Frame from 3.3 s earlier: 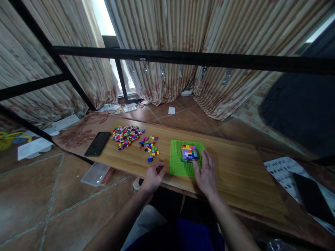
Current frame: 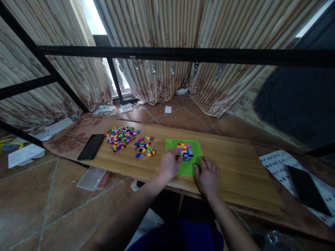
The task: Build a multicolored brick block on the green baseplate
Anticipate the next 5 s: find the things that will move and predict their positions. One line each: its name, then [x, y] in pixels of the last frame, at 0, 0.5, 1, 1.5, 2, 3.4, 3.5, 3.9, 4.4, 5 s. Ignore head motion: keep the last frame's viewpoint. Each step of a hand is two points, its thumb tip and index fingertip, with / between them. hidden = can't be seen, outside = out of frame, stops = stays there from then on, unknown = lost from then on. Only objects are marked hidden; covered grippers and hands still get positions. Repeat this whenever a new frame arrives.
small yellow brick: hidden hidden hidden hidden hidden hidden hidden [161, 162] [167, 159] [174, 156]
left hand: [180, 157]/[182, 154] [181, 157]/[183, 151] [181, 157]/[184, 154] [183, 157]/[185, 155] [179, 162]/[184, 154] [150, 157]/[151, 156] [149, 158]/[150, 158] [164, 163]/[163, 159] [179, 158]/[179, 157] [176, 157]/[178, 154]

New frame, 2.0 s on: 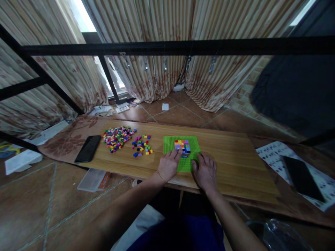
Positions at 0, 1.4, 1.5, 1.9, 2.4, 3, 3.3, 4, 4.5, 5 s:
small yellow brick: hidden hidden hidden [159, 160] [165, 157] [172, 153] [174, 152] [177, 150] hidden hidden
left hand: [177, 159]/[182, 151] [148, 155]/[149, 155] [147, 157]/[148, 156] [161, 161]/[161, 157] [177, 155]/[176, 154] [173, 154]/[175, 151] [174, 153]/[176, 150] [178, 151]/[179, 150] [181, 151]/[176, 150] [181, 151]/[176, 149]

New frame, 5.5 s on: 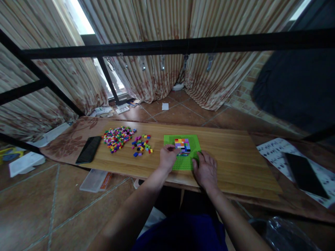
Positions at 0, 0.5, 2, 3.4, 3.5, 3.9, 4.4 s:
left hand: [181, 149]/[176, 148] [180, 149]/[176, 148] [179, 156]/[177, 150] [135, 158]/[135, 154] [137, 157]/[137, 154] stops

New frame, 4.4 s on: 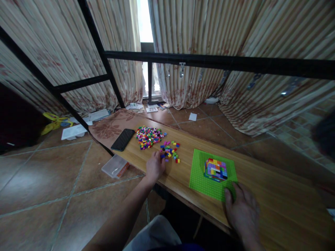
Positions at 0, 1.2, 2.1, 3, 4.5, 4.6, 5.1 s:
small pink brick: hidden [194, 162] [209, 168] [209, 164] hidden hidden hidden
left hand: [163, 159]/[163, 155] [195, 166]/[196, 164] [209, 173]/[211, 166] [211, 167]/[209, 162] [204, 169]/[201, 166] [186, 163]/[184, 159] [169, 157]/[169, 154]

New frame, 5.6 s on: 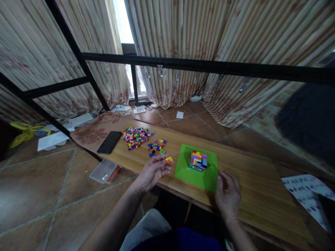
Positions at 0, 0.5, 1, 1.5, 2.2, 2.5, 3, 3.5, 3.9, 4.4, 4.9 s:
orange brick: [167, 160] [186, 179] [185, 187] [173, 176] [163, 166] [158, 159] stops
yellow brick: [171, 159] [190, 180] [188, 188] [184, 189] [175, 172] [166, 160] [163, 159] stops
magenta brick: hidden hidden hidden hidden hidden hidden [155, 141] [155, 142] [155, 143] [150, 148] [149, 152]
left hand: [169, 163]/[170, 158] [188, 179]/[188, 179] [188, 185]/[186, 186] [185, 187]/[183, 188] [163, 167]/[163, 165] [159, 160]/[161, 157] [153, 150]/[155, 145] [157, 141]/[156, 142] [154, 144]/[155, 145] [151, 149]/[152, 150] [148, 151]/[150, 151]
right hand: [219, 178]/[219, 173] [189, 184]/[186, 177] [187, 193]/[184, 185] [184, 192]/[180, 187] [175, 175]/[173, 171] [167, 163]/[164, 159] [169, 160]/[166, 157] [169, 175]/[164, 170] [173, 172]/[167, 168] [168, 145]/[162, 141] [168, 147]/[166, 146]

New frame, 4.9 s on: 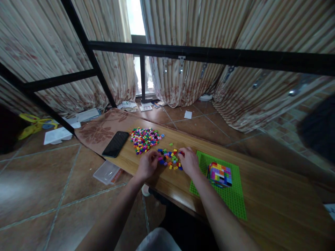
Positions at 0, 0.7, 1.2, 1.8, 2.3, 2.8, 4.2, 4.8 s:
magenta brick: [160, 158] [178, 205] hidden hidden [161, 162] [161, 163] [159, 159] [159, 159]
red brick: [178, 154] [184, 207] [189, 204] [196, 200] [185, 172] [181, 173] stops
left hand: [158, 157]/[161, 157] [181, 201]/[181, 209] [186, 237]/[179, 250] [169, 191]/[169, 187] [161, 169]/[163, 162] [161, 168]/[164, 162] [158, 164]/[157, 158] [159, 161]/[160, 163]
right hand: [180, 154]/[178, 152] [181, 206]/[176, 203] [184, 245]/[180, 245] [193, 195]/[190, 191] [181, 171]/[179, 167] [187, 168]/[182, 163] [176, 163]/[172, 162] [180, 166]/[176, 164]

